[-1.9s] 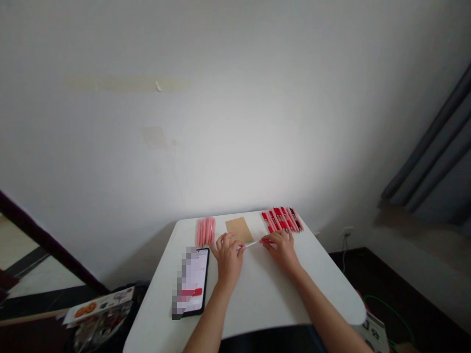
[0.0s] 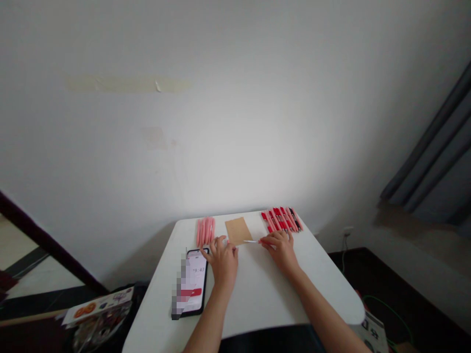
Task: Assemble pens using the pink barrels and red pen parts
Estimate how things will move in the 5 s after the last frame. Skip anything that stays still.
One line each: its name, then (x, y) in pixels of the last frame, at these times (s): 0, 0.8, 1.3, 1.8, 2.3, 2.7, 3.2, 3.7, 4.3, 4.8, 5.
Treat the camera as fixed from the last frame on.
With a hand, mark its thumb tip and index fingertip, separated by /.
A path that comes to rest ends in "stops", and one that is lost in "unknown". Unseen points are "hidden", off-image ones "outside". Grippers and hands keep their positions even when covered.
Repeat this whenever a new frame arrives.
pink pen barrel: hidden hidden hidden hidden hidden (229, 244) (232, 242) (235, 243) (243, 247) (246, 248) (247, 248)
left hand: (235, 250)/(234, 248) (234, 249)/(235, 248) (236, 248)/(238, 247) (236, 247)/(239, 248) (239, 247)/(240, 243) (229, 246)/(226, 246) (229, 246)/(229, 242) (232, 247)/(233, 242) (239, 248)/(242, 245) (244, 248)/(245, 248) (244, 248)/(245, 249)

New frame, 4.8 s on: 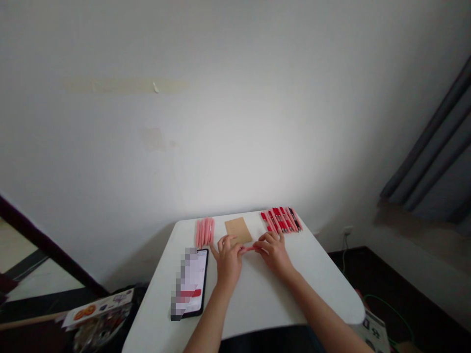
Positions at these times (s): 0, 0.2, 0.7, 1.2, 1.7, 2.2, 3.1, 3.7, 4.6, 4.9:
pink pen barrel: (246, 249) (246, 249) (247, 249) (247, 249) (248, 247) (248, 246) (249, 248) (249, 248) (251, 245) (254, 244)
right hand: (257, 247)/(253, 247) (256, 246)/(253, 247) (255, 248)/(255, 248) (256, 247)/(256, 246) (257, 246)/(258, 243) (257, 245)/(258, 241) (259, 243)/(261, 246) (260, 242)/(261, 245) (260, 242)/(262, 238) (266, 238)/(265, 239)

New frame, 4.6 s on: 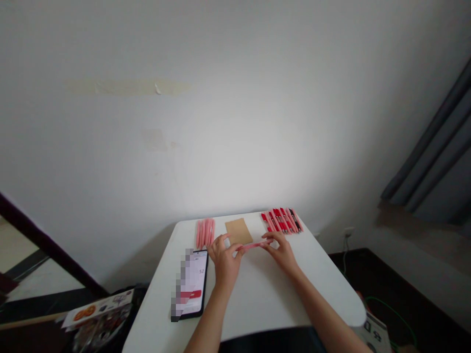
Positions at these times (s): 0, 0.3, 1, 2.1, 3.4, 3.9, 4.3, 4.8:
pink pen barrel: (252, 246) (255, 245) (278, 242) (276, 235) (265, 243) (265, 244) (267, 243) (269, 241)
brown paper square: (238, 231) (238, 231) (238, 231) (245, 239) (251, 242) stops
left hand: (243, 249)/(242, 248) (249, 250)/(246, 247) (244, 254)/(243, 244) (242, 255)/(242, 246) (249, 258)/(246, 248) stops
right hand: (261, 243)/(263, 238) (266, 239)/(266, 240) (291, 227)/(289, 237) (276, 234)/(278, 230) (257, 248)/(257, 251) (258, 249)/(257, 251) (259, 247)/(259, 250) (261, 246)/(261, 249)

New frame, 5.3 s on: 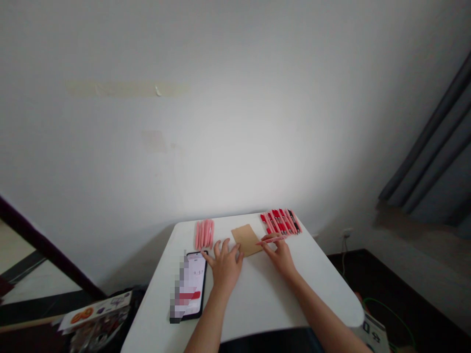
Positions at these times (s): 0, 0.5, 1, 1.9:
left hand: (241, 254)/(240, 246) (230, 248)/(232, 243) (231, 248)/(231, 242) (238, 250)/(238, 243)
right hand: (263, 242)/(261, 243) (265, 240)/(262, 240) (279, 230)/(272, 235) (285, 229)/(271, 228)

